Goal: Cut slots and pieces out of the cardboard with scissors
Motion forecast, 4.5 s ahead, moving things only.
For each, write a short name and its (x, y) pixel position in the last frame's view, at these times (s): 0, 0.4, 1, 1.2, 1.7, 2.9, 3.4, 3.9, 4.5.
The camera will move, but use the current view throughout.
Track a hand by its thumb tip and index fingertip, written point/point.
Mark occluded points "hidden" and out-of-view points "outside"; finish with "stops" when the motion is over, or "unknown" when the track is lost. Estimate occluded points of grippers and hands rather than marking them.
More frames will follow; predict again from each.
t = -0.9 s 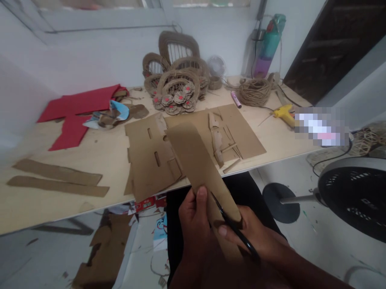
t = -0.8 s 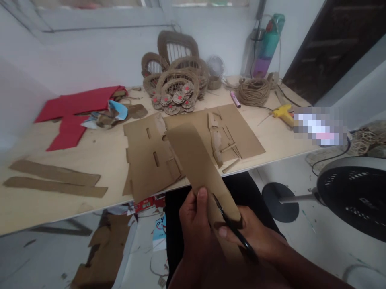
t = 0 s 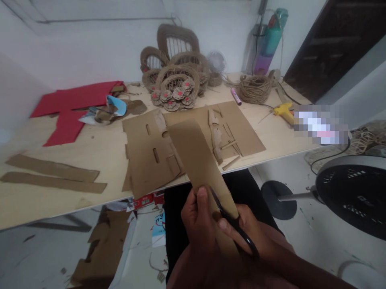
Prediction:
left hand: (205, 188)/(211, 198) (204, 186)/(212, 195) (204, 184)/(210, 194) (203, 186)/(210, 198) (202, 188)/(209, 193) (202, 182)/(208, 186) (205, 182)/(211, 186) (202, 187)/(208, 189) (202, 188)/(209, 193)
right hand: (214, 223)/(220, 226) (215, 220)/(214, 224) (215, 218)/(212, 224) (215, 218)/(217, 223) (222, 226)/(225, 218) (217, 217)/(217, 225) (215, 212)/(213, 223) (212, 217)/(213, 223) (209, 221)/(213, 228)

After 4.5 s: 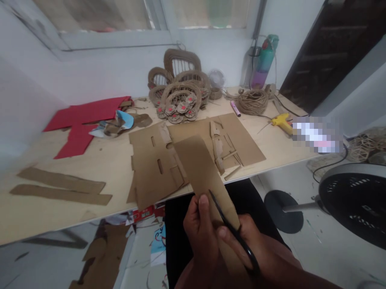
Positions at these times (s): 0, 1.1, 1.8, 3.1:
left hand: (206, 198)/(212, 203) (201, 184)/(207, 191) (208, 190)/(214, 198) (198, 183)/(206, 191)
right hand: (213, 231)/(217, 240) (219, 237)/(213, 234) (216, 233)/(218, 230) (214, 231)/(224, 240)

